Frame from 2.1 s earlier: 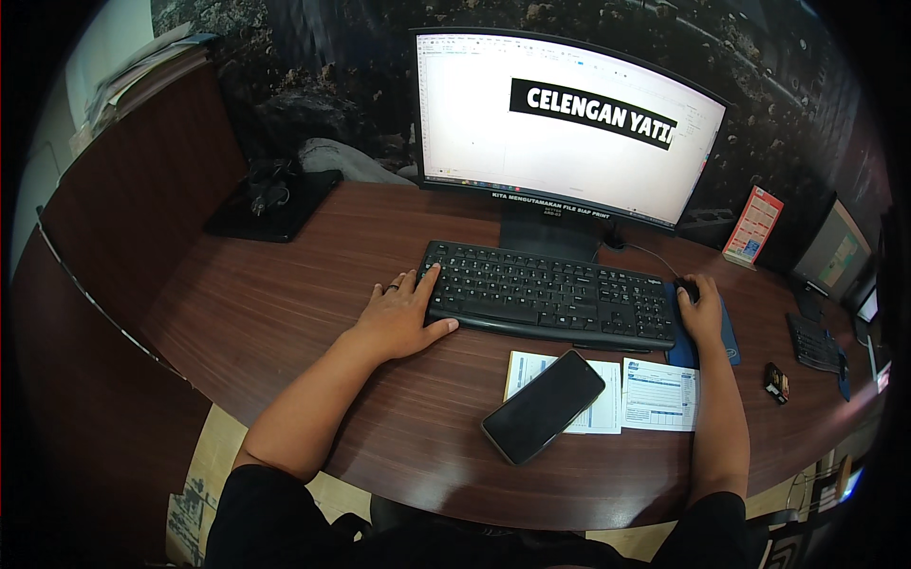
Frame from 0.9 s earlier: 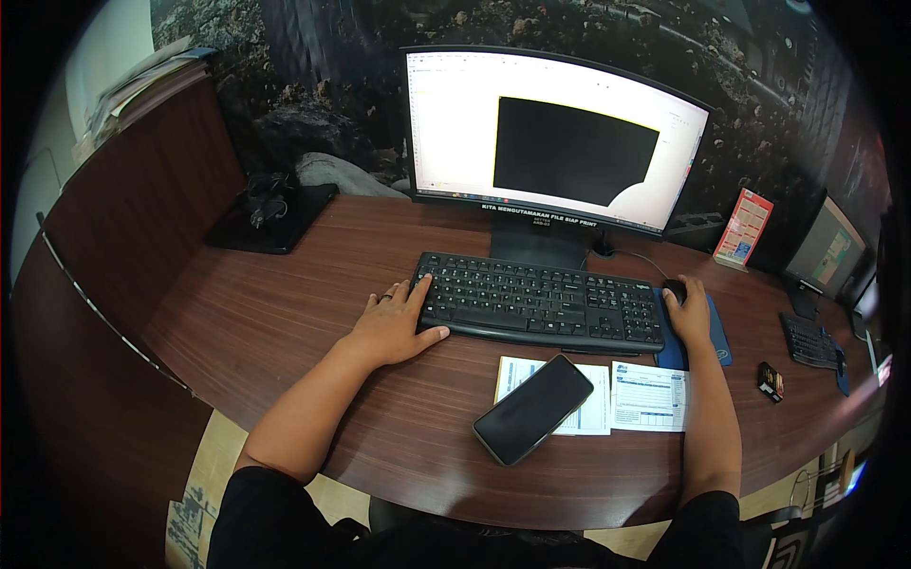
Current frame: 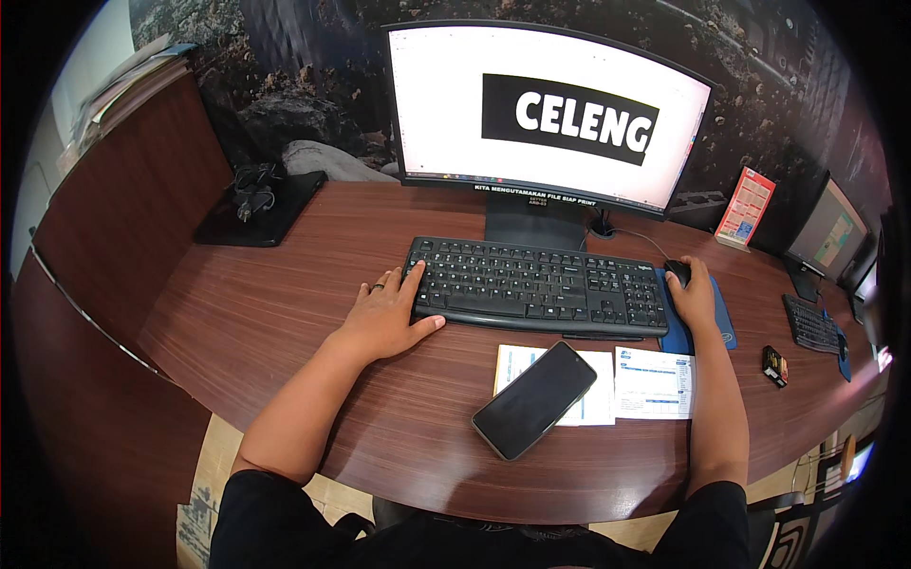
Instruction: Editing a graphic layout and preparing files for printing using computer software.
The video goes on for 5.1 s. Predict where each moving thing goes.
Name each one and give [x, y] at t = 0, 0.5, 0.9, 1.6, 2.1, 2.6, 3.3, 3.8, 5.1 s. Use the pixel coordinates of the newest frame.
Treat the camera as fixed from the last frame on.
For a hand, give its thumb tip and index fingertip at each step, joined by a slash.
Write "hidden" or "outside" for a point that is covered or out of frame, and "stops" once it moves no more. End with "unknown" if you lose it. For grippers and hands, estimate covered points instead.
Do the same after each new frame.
left hand: [441, 322]/[414, 263] [442, 323]/[415, 264] [435, 307]/[414, 261] [433, 307]/[411, 262] [430, 307]/[410, 261] [432, 309]/[410, 262] [436, 312]/[410, 263] stops

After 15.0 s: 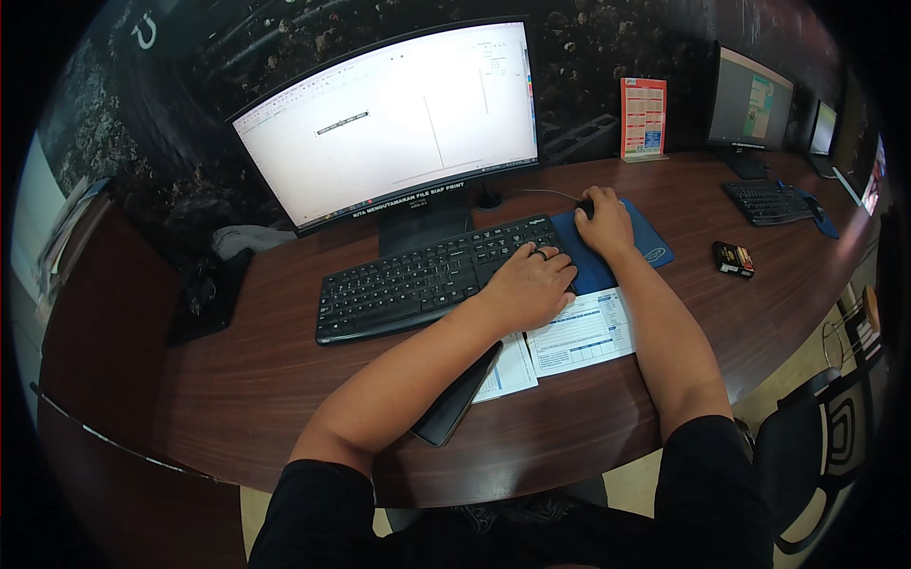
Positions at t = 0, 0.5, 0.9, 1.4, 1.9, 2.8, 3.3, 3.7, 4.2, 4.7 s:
left hand: [569, 298]/[570, 271] [570, 299]/[572, 273] [570, 302]/[572, 273] [570, 303]/[573, 274] [527, 311]/[532, 272] [345, 334]/[319, 299] [348, 335]/[321, 301] [360, 331]/[323, 294] [359, 337]/[326, 297] [357, 337]/[327, 299]

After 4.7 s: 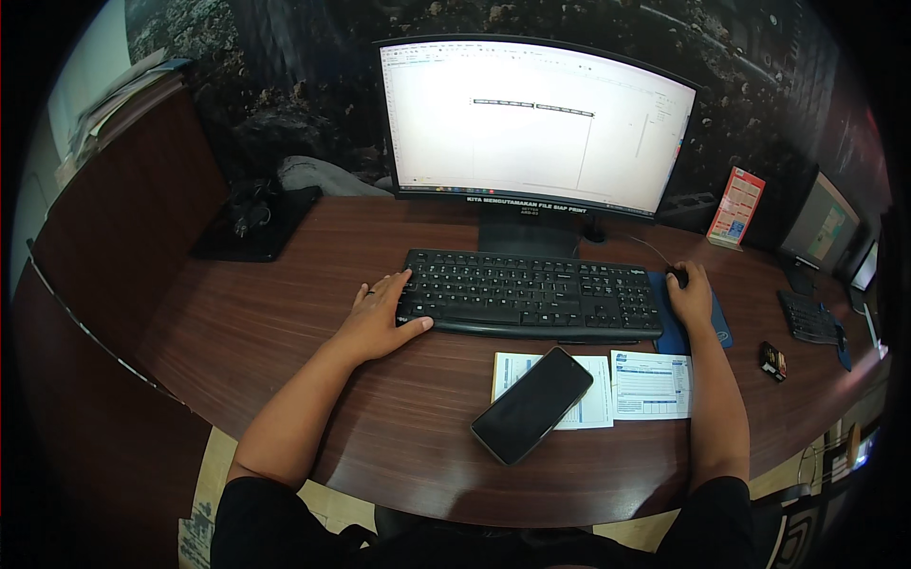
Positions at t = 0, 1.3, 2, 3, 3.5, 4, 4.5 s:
right hand: [673, 277]/[679, 268] [671, 279]/[676, 261] [672, 280]/[676, 264] [673, 276]/[677, 266] [673, 282]/[678, 269] [639, 311]/[634, 308] [665, 309]/[655, 307]

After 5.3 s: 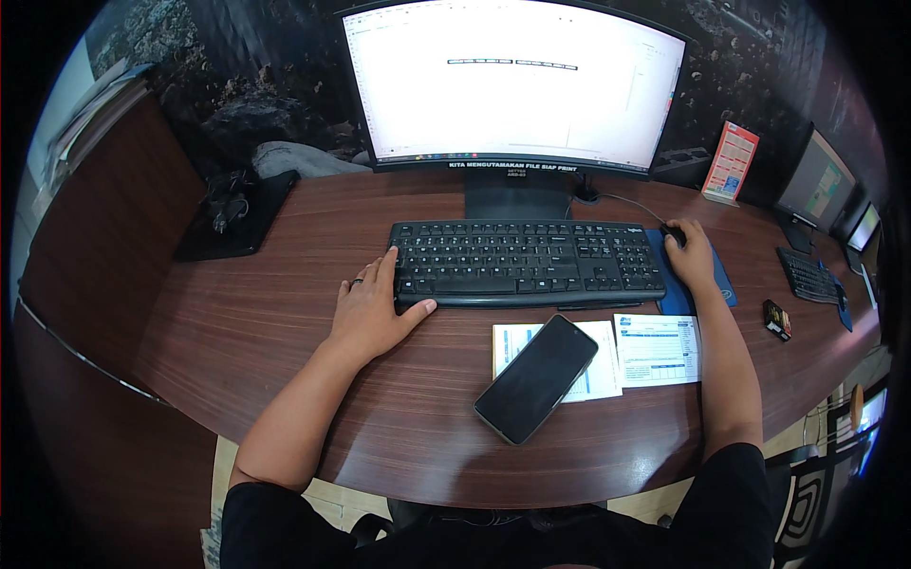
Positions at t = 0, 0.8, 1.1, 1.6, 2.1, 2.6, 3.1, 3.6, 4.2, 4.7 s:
left hand: [429, 306]/[385, 249] [426, 304]/[385, 250] [422, 301]/[385, 250] [423, 301]/[389, 267] [423, 301]/[390, 268] [431, 302]/[421, 269] [456, 292]/[432, 240] [428, 297]/[385, 254] [504, 298]/[504, 265] [404, 292]/[371, 242]

